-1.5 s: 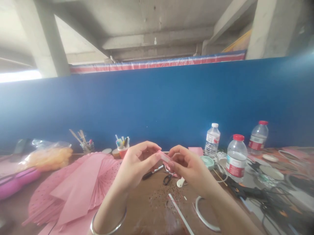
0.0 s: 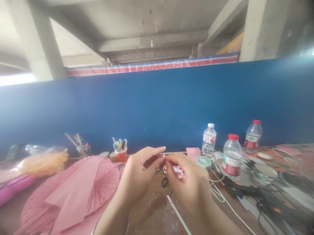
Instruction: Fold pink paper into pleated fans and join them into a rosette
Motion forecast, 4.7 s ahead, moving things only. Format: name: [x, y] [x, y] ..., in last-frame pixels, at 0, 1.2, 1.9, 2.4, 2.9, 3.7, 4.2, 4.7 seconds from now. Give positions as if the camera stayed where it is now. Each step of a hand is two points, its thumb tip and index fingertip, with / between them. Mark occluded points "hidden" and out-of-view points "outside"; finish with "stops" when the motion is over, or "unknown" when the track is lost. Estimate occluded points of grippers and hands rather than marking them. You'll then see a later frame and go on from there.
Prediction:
pleated pink paper strip: [164, 157] [165, 161] [163, 164] [162, 172] [154, 151] [138, 183] [123, 156] [120, 155]
white tape backing strip: hidden hidden hidden hidden [173, 149] [172, 167] [167, 159] hidden
left hand: [162, 159]/[166, 150] [163, 163]/[162, 143] [157, 157]/[156, 140] [159, 160]/[160, 142] [134, 143]/[132, 136] [120, 168]/[122, 164] [102, 155]/[101, 149] [98, 152]/[96, 148]
right hand: [172, 164]/[164, 161] [171, 163]/[166, 166] [170, 159]/[166, 163] [166, 161]/[159, 160] [186, 143]/[185, 145] [184, 153]/[184, 152] [187, 154]/[186, 154] unknown

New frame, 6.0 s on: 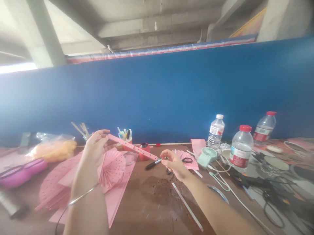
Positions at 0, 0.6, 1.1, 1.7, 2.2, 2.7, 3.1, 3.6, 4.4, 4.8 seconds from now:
white tape backing strip: [161, 159] [160, 158] [159, 158] [159, 158] [160, 158] [174, 175] stops
right hand: [163, 161]/[162, 157] [162, 160]/[161, 160] [163, 160]/[162, 161] [162, 159]/[164, 162] [163, 159]/[163, 161] [163, 158]/[165, 161] [165, 157]/[166, 161] [166, 156]/[162, 160] [164, 160]/[167, 161] [167, 158]/[170, 160]

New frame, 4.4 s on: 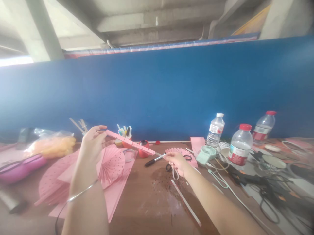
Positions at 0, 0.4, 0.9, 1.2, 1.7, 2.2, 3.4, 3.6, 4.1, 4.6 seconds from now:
pleated pink paper strip: [131, 143] [131, 143] [132, 144] [137, 149] [140, 149] [141, 148] [142, 147] [142, 148] [143, 147] [144, 142]
white tape backing strip: [175, 174] [175, 173] [175, 171] [178, 172] [179, 177] [178, 179] [178, 181] [178, 181] [177, 181] [174, 184]
left hand: [109, 133]/[106, 127] [107, 135]/[105, 130] [110, 133]/[107, 128] [118, 135]/[117, 130] [122, 134]/[120, 129] [125, 134]/[124, 128] [128, 134]/[126, 128] [128, 134]/[127, 128] [129, 132]/[127, 127] [131, 132]/[130, 126]
right hand: [164, 157]/[166, 159] [167, 156]/[170, 157] [163, 155]/[167, 157] [163, 158]/[167, 159] [160, 160]/[163, 164] [166, 146]/[160, 160] [165, 147]/[159, 160] [165, 147]/[158, 160] [165, 147]/[159, 161] [169, 143]/[160, 154]

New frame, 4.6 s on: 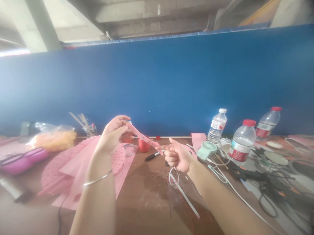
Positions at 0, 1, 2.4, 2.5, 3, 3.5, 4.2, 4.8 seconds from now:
pleated pink paper strip: [143, 137] [152, 132] [154, 132] [154, 131] [154, 131] [152, 131] [164, 136] [170, 138]
left hand: [130, 127]/[129, 120] [156, 145]/[159, 136] [163, 141]/[163, 138] [163, 141]/[162, 138] [159, 136]/[162, 135] [155, 134]/[158, 133] [166, 136]/[166, 137] [175, 139]/[174, 139]
right hand: [169, 138]/[160, 149] [171, 136]/[157, 143] [165, 142]/[167, 146] [161, 143]/[164, 146] [164, 144]/[164, 145] [175, 139]/[171, 136] [169, 143]/[169, 136] [173, 142]/[171, 138]

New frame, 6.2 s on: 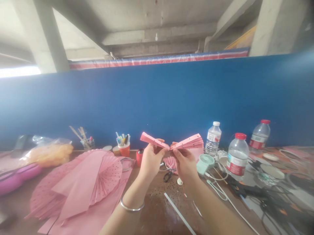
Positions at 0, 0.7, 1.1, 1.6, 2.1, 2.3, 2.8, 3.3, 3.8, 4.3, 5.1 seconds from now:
pleated pink paper strip: [170, 148] [169, 149] [168, 153] [167, 149] [167, 147] [169, 147] [171, 145] [170, 143] [169, 139] stops
left hand: [168, 147]/[164, 141] [166, 145]/[163, 145] [166, 147]/[164, 147] [165, 146]/[164, 144] [163, 145]/[158, 140] [166, 147]/[161, 141] [169, 148]/[164, 143] [169, 149]/[166, 146] [167, 149]/[165, 145] [169, 150]/[168, 146] [170, 152]/[169, 147]
right hand: [174, 148]/[174, 145] [172, 151]/[171, 145] [170, 155]/[170, 154] [170, 156]/[169, 152] [171, 151]/[172, 143] [174, 149]/[174, 145] [174, 149]/[174, 147] [172, 148]/[173, 148] [171, 149]/[171, 148] [171, 148]/[170, 146] [172, 149]/[173, 148]

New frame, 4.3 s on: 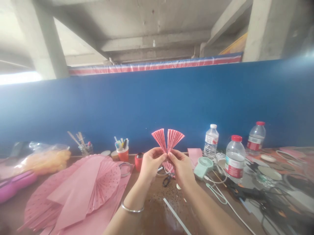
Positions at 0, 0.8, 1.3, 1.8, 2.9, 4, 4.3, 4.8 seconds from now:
pleated pink paper strip: [167, 142] [169, 143] [169, 142] [169, 142] [170, 149] [175, 152] stops
left hand: [167, 154]/[166, 150] [168, 156]/[167, 151] [168, 157]/[167, 152] [168, 157]/[168, 152] [173, 168]/[175, 166] [172, 159]/[172, 168] [171, 157]/[172, 164] [171, 154]/[174, 157]

